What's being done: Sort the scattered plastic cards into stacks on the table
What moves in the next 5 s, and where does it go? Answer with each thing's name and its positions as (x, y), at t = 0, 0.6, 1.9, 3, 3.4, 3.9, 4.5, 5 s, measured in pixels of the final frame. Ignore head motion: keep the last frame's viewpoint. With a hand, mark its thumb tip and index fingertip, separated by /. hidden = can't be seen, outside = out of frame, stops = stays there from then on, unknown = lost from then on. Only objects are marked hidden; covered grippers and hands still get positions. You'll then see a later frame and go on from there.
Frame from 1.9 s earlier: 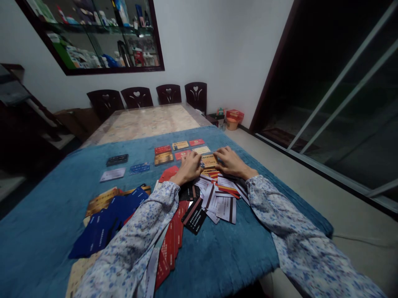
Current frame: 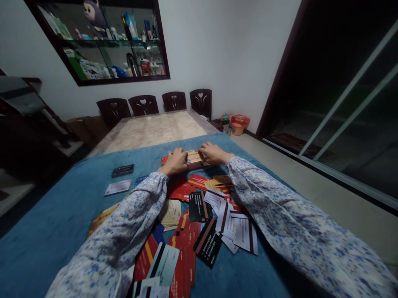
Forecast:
left hand: (186, 164)/(187, 161) (183, 159)/(183, 157) (182, 161)/(182, 160) (181, 161)/(182, 161) (181, 162)/(183, 158) (184, 157)/(186, 154) (192, 161)/(197, 164) (207, 172)/(209, 174)
right hand: (204, 161)/(201, 159) (198, 156)/(195, 154) (197, 156)/(194, 155) (198, 157)/(195, 157) (196, 155)/(195, 155) (202, 153)/(199, 152) (216, 155)/(215, 158) (227, 164)/(225, 168)

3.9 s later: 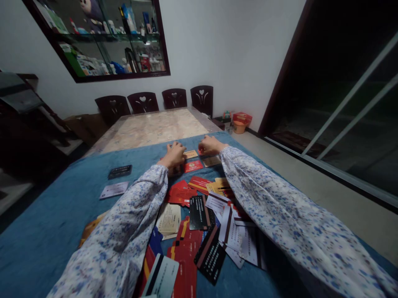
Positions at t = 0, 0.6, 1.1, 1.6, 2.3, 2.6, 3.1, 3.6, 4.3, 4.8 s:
gold plastic card: (222, 182) (222, 182) (222, 182) (222, 182) (227, 181) (227, 181) (227, 181) (228, 180) (226, 176) (227, 175)
left hand: (184, 157)/(186, 153) (193, 161)/(198, 164) (209, 174)/(211, 175) (220, 184)/(217, 187) (221, 187)/(217, 190) (221, 186)/(217, 190) (221, 186)/(218, 190) (219, 183)/(218, 187) (215, 177)/(218, 178) (212, 177)/(220, 171)
right hand: (203, 153)/(200, 152) (219, 155)/(217, 158) (230, 166)/(228, 169) (233, 179)/(229, 177) (234, 187)/(234, 184) (234, 186)/(234, 184) (234, 186)/(232, 184) (236, 183)/(231, 181) (237, 176)/(231, 176) (234, 175)/(228, 168)

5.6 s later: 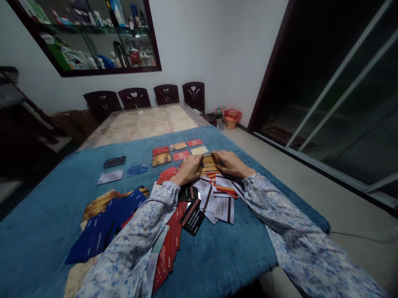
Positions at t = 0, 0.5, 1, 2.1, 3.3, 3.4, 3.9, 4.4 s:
gold plastic card: (209, 161) (209, 160) (209, 161) (205, 161) (185, 149) (184, 149) (180, 147) (179, 147)
left hand: (199, 168)/(204, 157) (200, 168)/(203, 156) (201, 168)/(202, 159) (197, 169)/(197, 164) (178, 156)/(179, 152) (176, 155)/(178, 152) (174, 152)/(174, 151) (175, 152)/(174, 151)
right hand: (217, 164)/(211, 155) (215, 165)/(211, 156) (214, 165)/(210, 156) (212, 166)/(209, 161) (194, 152)/(190, 150) (192, 151)/(189, 149) (188, 149)/(186, 148) (187, 148)/(185, 147)

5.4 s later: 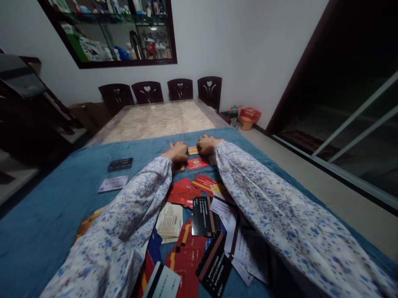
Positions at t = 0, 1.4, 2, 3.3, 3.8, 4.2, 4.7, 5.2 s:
gold plastic card: (232, 185) (232, 185) (232, 185) (232, 185) (236, 183) (235, 182) (234, 182) (233, 172)
left hand: (186, 157)/(186, 155) (189, 157)/(191, 153) (201, 161)/(204, 160) (227, 188)/(226, 188) (227, 188)/(224, 191) (226, 186)/(222, 190) (220, 180)/(220, 186) (219, 172)/(224, 175)
right hand: (203, 153)/(199, 152) (207, 153)/(203, 150) (223, 156)/(220, 159) (240, 184)/(237, 180) (240, 188)/(238, 184) (240, 188)/(238, 183) (239, 179)/(236, 180) (243, 169)/(236, 163)

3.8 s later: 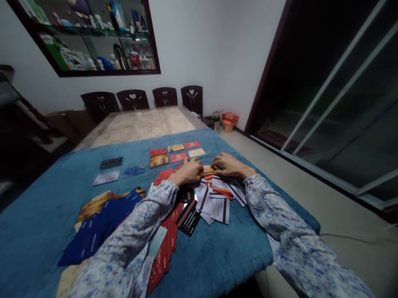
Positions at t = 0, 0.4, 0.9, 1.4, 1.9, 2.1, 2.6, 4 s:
gold plastic card: (208, 169) (208, 168) (207, 168) (207, 161) (207, 160) (207, 160) (206, 161) (196, 156)
left hand: (203, 174)/(201, 177) (202, 173)/(200, 177) (197, 168)/(198, 174) (197, 163)/(201, 165) (196, 163)/(204, 158) (195, 165)/(203, 156) (195, 166)/(203, 156) (187, 164)/(189, 159)
right hand: (214, 174)/(212, 171) (213, 173)/(212, 171) (212, 166)/(211, 168) (215, 159)/(211, 156) (215, 160)/(211, 155) (216, 161)/(210, 155) (214, 163)/(209, 154) (204, 161)/(199, 153)

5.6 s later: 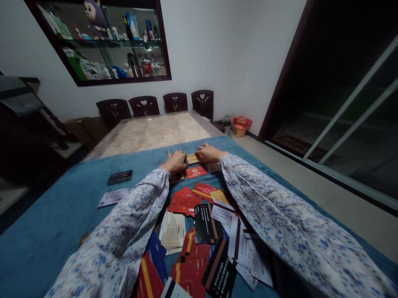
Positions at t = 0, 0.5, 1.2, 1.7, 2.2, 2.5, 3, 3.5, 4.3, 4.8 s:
left hand: (185, 165)/(186, 163) (185, 165)/(186, 165) (183, 166)/(185, 165) (185, 167)/(185, 166) (185, 167)/(187, 163) (186, 167)/(187, 162) (184, 163)/(183, 160) (179, 175)/(183, 171) (181, 206)/(186, 203) (181, 209)/(184, 209)
right hand: (201, 161)/(198, 160) (200, 161)/(198, 161) (201, 162)/(197, 160) (199, 162)/(197, 160) (199, 162)/(197, 160) (201, 161)/(199, 160) (201, 158)/(199, 159) (201, 166)/(201, 169) (193, 200)/(193, 196) (192, 205)/(192, 201)

